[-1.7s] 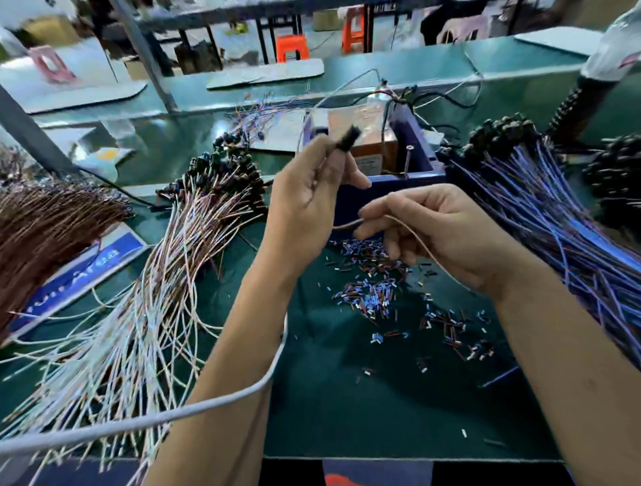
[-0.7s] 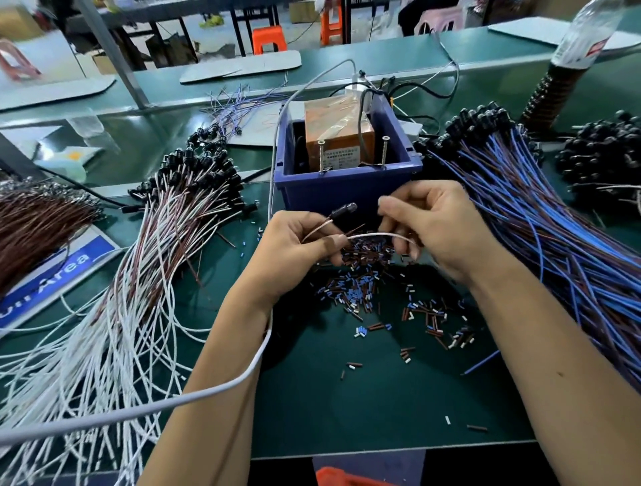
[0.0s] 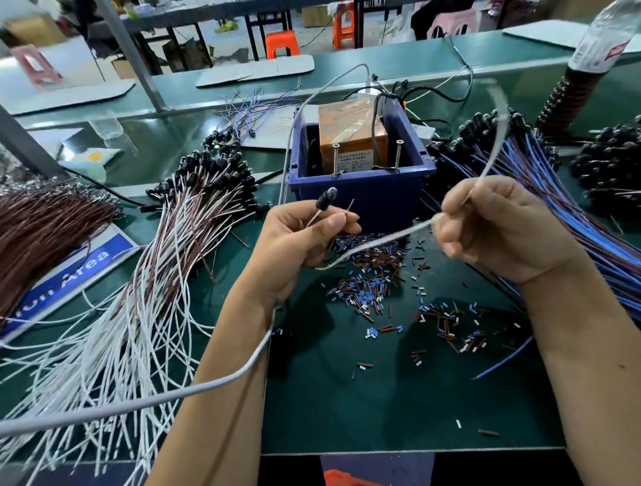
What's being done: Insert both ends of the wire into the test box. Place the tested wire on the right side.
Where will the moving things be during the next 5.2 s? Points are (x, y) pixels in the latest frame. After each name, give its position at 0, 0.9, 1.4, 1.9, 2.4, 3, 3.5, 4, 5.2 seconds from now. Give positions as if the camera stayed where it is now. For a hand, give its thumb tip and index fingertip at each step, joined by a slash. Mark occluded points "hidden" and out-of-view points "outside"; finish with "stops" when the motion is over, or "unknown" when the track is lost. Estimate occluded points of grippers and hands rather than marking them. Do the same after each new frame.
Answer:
white and brown wire with black lamp socket: (366, 246) (303, 387) (298, 367) (344, 338) (352, 296) (355, 292) (359, 286) (534, 249) outside
left hand: (341, 220)/(353, 222) (376, 257)/(375, 276) (359, 232)/(360, 248) (352, 207)/(366, 219) (319, 181)/(319, 185) (323, 181)/(324, 176) (313, 171)/(316, 170) (611, 91)/(618, 96) outside
right hand: (471, 190)/(441, 205) (369, 230)/(354, 241) (390, 214)/(391, 216) (354, 235)/(346, 241) (413, 188)/(419, 162) (414, 190)/(417, 158) (420, 191)/(426, 156) outside/(637, 159) outside

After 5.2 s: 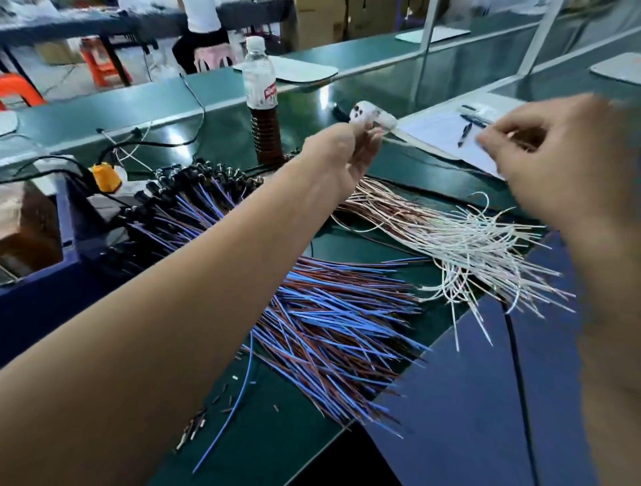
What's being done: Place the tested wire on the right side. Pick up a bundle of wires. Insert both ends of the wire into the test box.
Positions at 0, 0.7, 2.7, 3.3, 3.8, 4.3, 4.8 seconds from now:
white and brown wire with black lamp socket: (401, 143) (338, 215) hidden hidden hidden hidden hidden
white and brown wire with black lamp socket: hidden hidden hidden hidden (2, 322) (16, 367) (19, 376)
left hand: (368, 133)/(377, 138) (287, 171)/(297, 178) unknown
right hand: (479, 124)/(483, 134) (342, 207)/(369, 165) unknown

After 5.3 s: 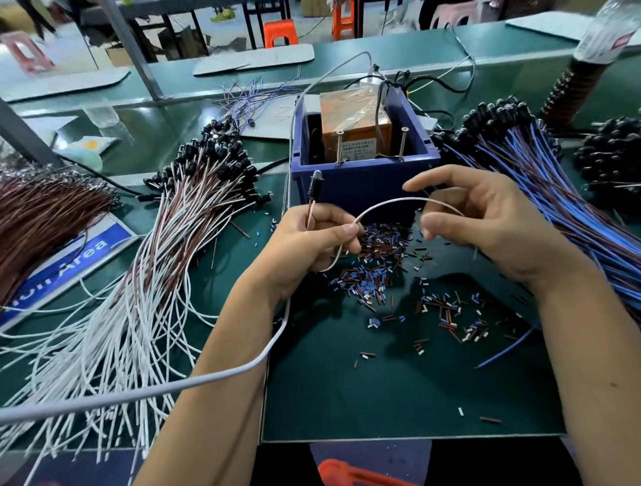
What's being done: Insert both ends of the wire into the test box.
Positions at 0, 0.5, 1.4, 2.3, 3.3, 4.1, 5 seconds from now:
white and brown wire with black lamp socket: (363, 214) (366, 232) (342, 272) (380, 263) (372, 236) (372, 235) (378, 237)
left hand: (354, 228)/(355, 231) (348, 205)/(358, 213) (345, 197)/(357, 206) (366, 221)/(378, 233) (326, 172)/(327, 171) (329, 177)/(333, 165) (326, 177)/(334, 162)
right hand: (423, 221)/(411, 196) (470, 198)/(417, 160) (386, 199)/(370, 260) (384, 213)/(372, 218) (433, 173)/(417, 161) (422, 172)/(412, 158) (424, 145)/(423, 156)

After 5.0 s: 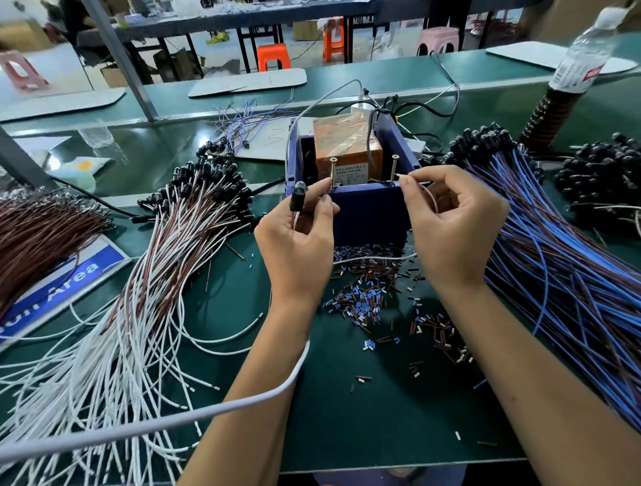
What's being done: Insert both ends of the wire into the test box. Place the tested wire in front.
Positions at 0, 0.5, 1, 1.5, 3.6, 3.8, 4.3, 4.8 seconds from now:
white and brown wire with black lamp socket: (371, 259) (369, 262) (369, 262) (369, 263) outside outside (401, 101) (402, 114)
left hand: (320, 200)/(327, 187) (320, 200)/(326, 185) (320, 198)/(326, 186) (321, 197)/(323, 187) outside outside (401, 51)/(399, 59) (402, 73)/(398, 87)
right hand: (413, 171)/(412, 181) (406, 177)/(404, 187) (407, 177)/(403, 187) (405, 179)/(403, 187) outside outside (420, 68)/(419, 72) (408, 113)/(410, 115)

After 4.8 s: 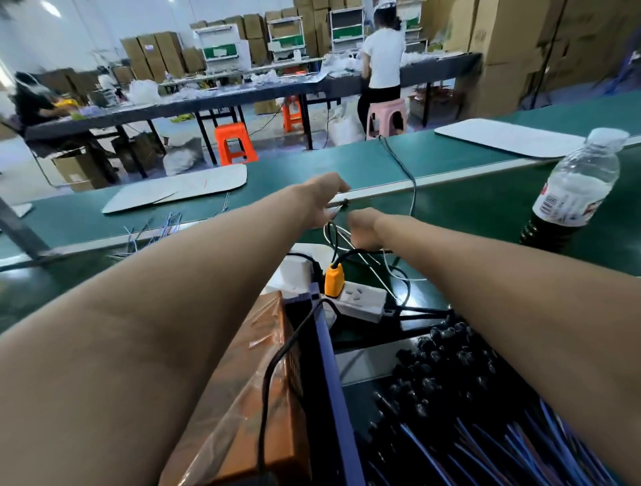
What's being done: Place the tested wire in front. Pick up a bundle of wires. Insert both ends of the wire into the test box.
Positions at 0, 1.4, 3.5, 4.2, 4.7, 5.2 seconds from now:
white and brown wire with black lamp socket: (351, 240) (373, 263) stops
left hand: (342, 196)/(342, 208) outside unknown
right hand: (358, 241)/(360, 246) outside outside outside outside outside

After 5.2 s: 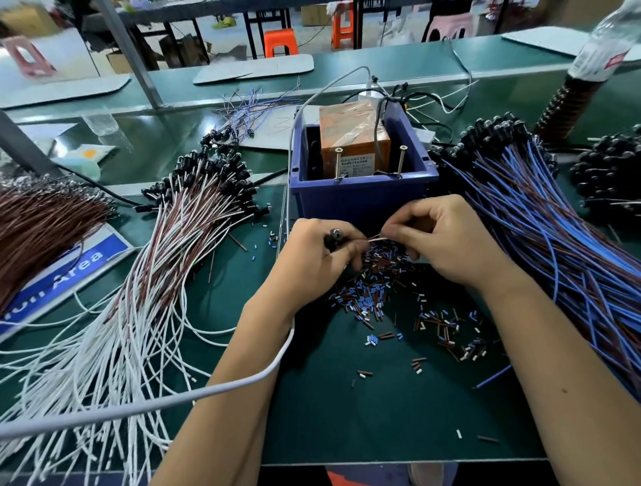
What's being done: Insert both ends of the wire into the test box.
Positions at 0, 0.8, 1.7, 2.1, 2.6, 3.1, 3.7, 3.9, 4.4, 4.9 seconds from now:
white and brown wire with black lamp socket: (373, 240) (379, 211) (365, 281) (365, 285) (362, 282) (369, 259) (370, 253) (374, 258) (371, 258) (417, 258)
left hand: (359, 245)/(363, 251) (353, 217)/(365, 222) (362, 240)/(375, 254) (369, 252)/(378, 264) (353, 238)/(367, 254) (347, 215)/(366, 218) (303, 181)/(311, 184) (324, 184)/(326, 182) (324, 185)/(328, 185) (405, 129)/(415, 132)
right hand: (383, 231)/(387, 235) (445, 221)/(420, 204) (418, 202)/(396, 206) (407, 210)/(403, 215) (408, 197)/(413, 209) (393, 199)/(382, 207) (434, 175)/(421, 175) (429, 177)/(420, 167) (429, 179)/(416, 172) (480, 182)/(469, 169)

